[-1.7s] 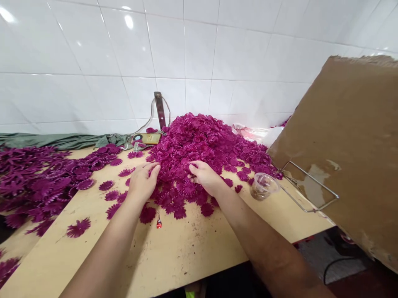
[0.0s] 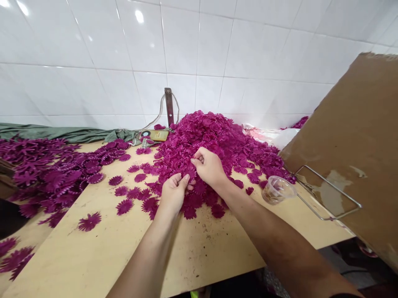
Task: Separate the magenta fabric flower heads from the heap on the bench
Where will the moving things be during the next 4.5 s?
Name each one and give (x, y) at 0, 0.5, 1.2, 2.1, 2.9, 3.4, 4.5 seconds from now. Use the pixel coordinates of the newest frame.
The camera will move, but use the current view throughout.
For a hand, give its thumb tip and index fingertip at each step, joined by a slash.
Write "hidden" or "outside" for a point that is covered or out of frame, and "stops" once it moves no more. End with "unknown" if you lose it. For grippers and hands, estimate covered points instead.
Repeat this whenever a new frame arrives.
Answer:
small stack of magenta fabric flower heads: (187, 179) (183, 177) (190, 189) (187, 190) (184, 194) (183, 189) (188, 193)
left hand: (195, 175)/(190, 182) (183, 170)/(178, 187) (191, 186)/(191, 192) (188, 185)/(181, 199) (191, 198)/(186, 200) (186, 181)/(181, 194) (192, 190)/(187, 196)
right hand: (197, 157)/(198, 158) (181, 177)/(181, 175) (191, 188)/(189, 188) (181, 190)/(184, 189) (209, 150)/(211, 146) (179, 196)/(184, 187) (206, 156)/(211, 164)

